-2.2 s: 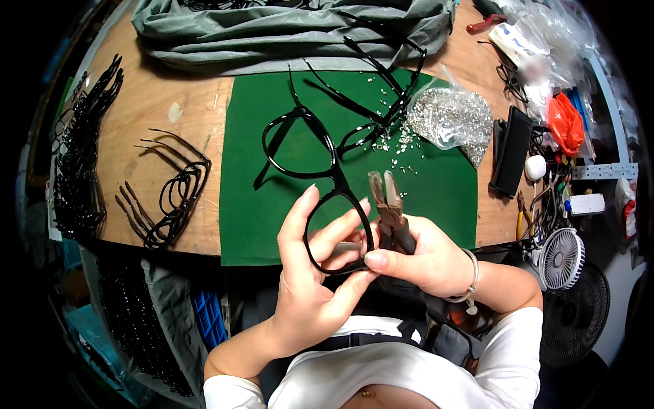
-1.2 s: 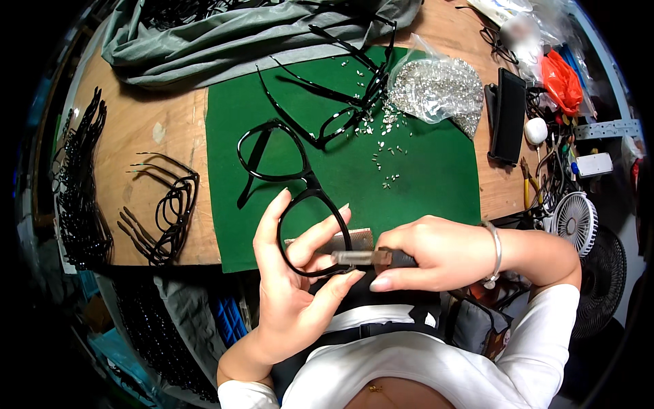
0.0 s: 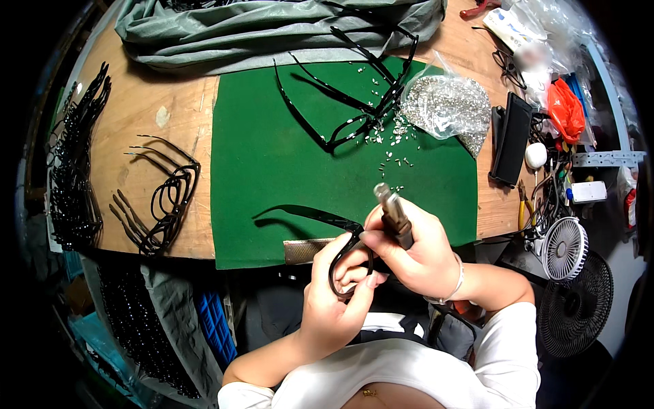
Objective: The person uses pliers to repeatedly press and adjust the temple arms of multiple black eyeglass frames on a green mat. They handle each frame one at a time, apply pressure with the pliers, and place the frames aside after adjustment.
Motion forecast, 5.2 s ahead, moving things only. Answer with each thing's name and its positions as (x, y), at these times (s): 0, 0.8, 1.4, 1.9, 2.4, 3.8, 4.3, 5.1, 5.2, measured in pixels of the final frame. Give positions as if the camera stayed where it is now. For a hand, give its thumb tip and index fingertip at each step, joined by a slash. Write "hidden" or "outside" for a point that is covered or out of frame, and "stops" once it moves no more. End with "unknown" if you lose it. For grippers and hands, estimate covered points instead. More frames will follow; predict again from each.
pliers with dark handles: (394, 213) (403, 257) (382, 267) (382, 223) (388, 216) (382, 164) (397, 219) (396, 269) (387, 284)
black eyeglass frame: (349, 233) (344, 268) (351, 275) (342, 265) (184, 153) hidden hidden hidden hidden
black eyeglass frame: (399, 80) (399, 80) (399, 80) (399, 80) (399, 80) (297, 193) (321, 183) (311, 186) (314, 187)
left hand: (370, 279)/(347, 234) (349, 318)/(348, 265) (357, 321)/(359, 276) (347, 320)/(347, 261) (189, 162)/(174, 155) (341, 266)/(261, 213) (369, 263)/(301, 204) (354, 296)/(281, 204) (354, 294)/(282, 202)
right hand: (367, 238)/(373, 225) (397, 292)/(394, 284) (387, 283)/(392, 260) (385, 245)/(387, 233) (381, 241)/(381, 225) (391, 179)/(397, 171) (369, 251)/(376, 239) (387, 303)/(380, 286) (383, 314)/(379, 294)

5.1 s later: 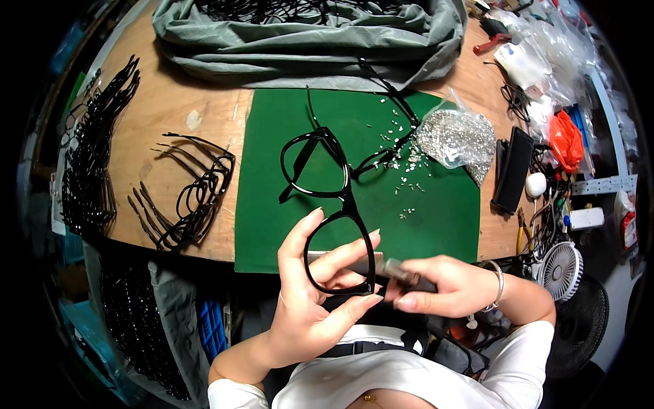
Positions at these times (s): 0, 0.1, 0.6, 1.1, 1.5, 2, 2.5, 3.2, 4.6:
pliers with dark handles: (408, 277) (399, 291) (392, 281) (396, 247) (397, 207) (414, 231) (406, 213) stops
black eyeglass frame: (343, 199) (345, 200) (355, 202) (323, 238) (347, 246) (371, 245) (376, 251) (377, 257) (374, 246)
left hand: (372, 298)/(317, 212) (373, 295)/(318, 211) (377, 290)/(330, 208) (357, 297)/(310, 248) (365, 312)/(340, 242) (383, 284)/(366, 247) (387, 296)/(376, 250) (384, 308)/(372, 255) (384, 298)/(367, 248)
right hand: (400, 306)/(392, 294) (396, 315)/(390, 300) (391, 306)/(395, 286) (398, 262)/(404, 227) (406, 221)/(410, 211) (385, 245)/(388, 242) (386, 241)/(386, 248) (390, 246)/(388, 251) (384, 238)/(382, 239)

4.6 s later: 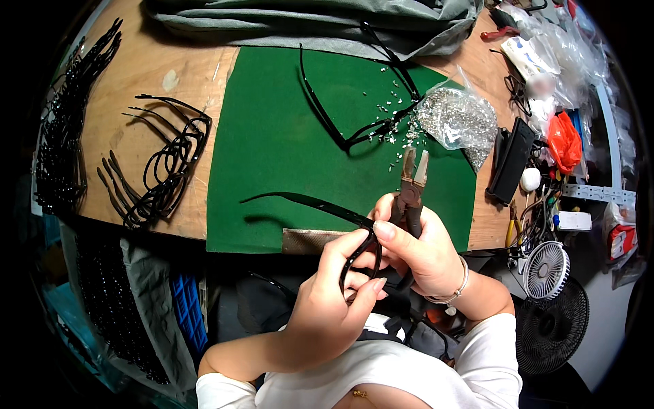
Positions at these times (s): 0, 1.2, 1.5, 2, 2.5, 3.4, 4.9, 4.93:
pliers with dark handles: (410, 195) (409, 192) (391, 195) (405, 200) (412, 227) (380, 276) (390, 223) (390, 223)
black eyeglass frame: (366, 229) (342, 203) (345, 242) (364, 230) (357, 265) (349, 279) (178, 91) (196, 97)
left hand: (374, 288)/(358, 231) (350, 244)/(341, 202) (353, 285)/(343, 239) (372, 283)/(357, 235) (359, 319)/(355, 263) (353, 319)/(356, 277) (187, 105)/(180, 93) (198, 116)/(180, 97)
right hand: (381, 222)/(376, 223) (406, 209)/(408, 196) (399, 208)/(402, 195) (374, 223)/(373, 226) (387, 266)/(380, 256) (379, 294)/(396, 269) (381, 243)/(386, 227) (381, 242)/(386, 226)

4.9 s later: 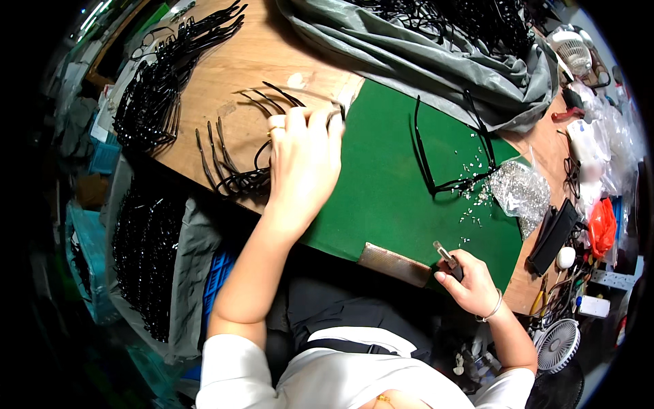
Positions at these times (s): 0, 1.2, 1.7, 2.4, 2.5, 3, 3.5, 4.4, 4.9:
pliers with dark handles: (450, 262) (454, 260) (446, 262) (473, 264) (474, 244) (474, 236) (483, 251) (450, 300) (437, 294)
black eyeglass frame: (458, 184) (458, 184) (458, 184) (506, 184) (492, 199) (438, 212) (438, 208) (451, 212) (448, 213)
left hand: (333, 124)/(319, 102) (263, 179)/(255, 171) (191, 108)/(191, 92) (465, 157)/(455, 174) (457, 220)/(445, 195) (428, 289)/(423, 203) (438, 280)/(434, 220) (435, 296)/(431, 207) (432, 292)/(426, 209)
right hand: (439, 275)/(445, 264) (440, 272)/(447, 262) (437, 274)/(445, 261) (464, 274)/(470, 262) (469, 258)/(473, 248) (463, 251)/(469, 244) (453, 268)/(451, 263) (443, 316)/(435, 306) (433, 312)/(439, 297)

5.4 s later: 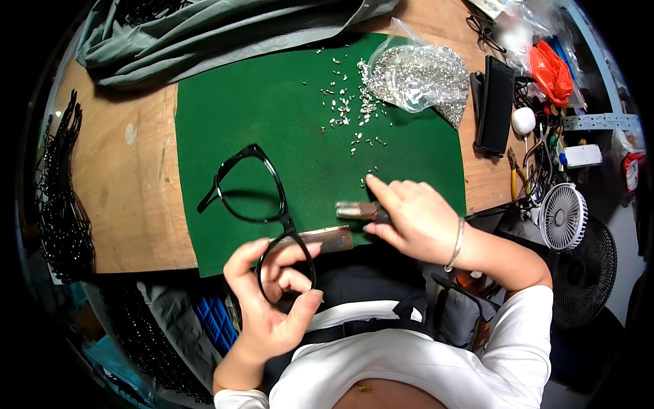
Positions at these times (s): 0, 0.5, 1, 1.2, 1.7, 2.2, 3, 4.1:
pliers with dark handles: (367, 212) (366, 179) (375, 213) (376, 190) (378, 216) (370, 270) (372, 204) (257, 21)
black eyeglass frame: (285, 222) (315, 215) (333, 228) (336, 228) (330, 259) (328, 275) (259, 280) (155, 211)
grey fabric sack: (225, 36) (225, 36) (225, 36) (225, 36) (225, 36) (225, 36) (225, 36) outside
left hand: (319, 291)/(258, 233) (330, 290)/(319, 266) (356, 273)/(329, 230) (355, 276)/(332, 232) (335, 317)/(329, 261) (334, 324)/(336, 280) (275, 322)/(262, 272) (173, 57)/(163, 36)
right hand: (377, 223)/(378, 183) (378, 194)/(377, 178) (347, 234)/(349, 220) (339, 228)/(344, 226) (361, 260)/(364, 254) (368, 297)/(379, 275) (366, 222)/(371, 210) (235, 27)/(240, 40)

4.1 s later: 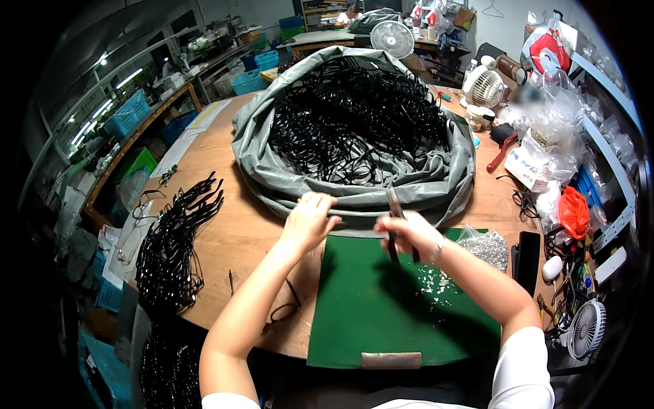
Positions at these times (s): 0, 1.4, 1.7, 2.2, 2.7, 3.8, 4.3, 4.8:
pliers with dark handles: (396, 220) (363, 161) (364, 172) (353, 170) (357, 162) (424, 273) (427, 257) (422, 276)
large bundle of black eyeglass frames: (322, 151) (317, 129) (310, 135) (311, 132) (317, 130) (368, 186) (375, 184) (386, 208)
grey fabric sack: (353, 179) (348, 157) (343, 171) (366, 191) stops
left hand: (337, 219)/(334, 201) (298, 108)/(285, 107) (269, 110)/(256, 112) (290, 109)/(277, 116) (309, 137)/(306, 139) (360, 164)/(346, 166) (353, 157)/(341, 138) (396, 288)/(400, 280)
right hand: (385, 220)/(384, 228) (348, 163)/(358, 159) (349, 173)/(359, 170) (340, 169)/(348, 168) (346, 161)/(350, 167) (414, 264)/(409, 265) (419, 263)/(413, 259) (419, 274)/(414, 267)

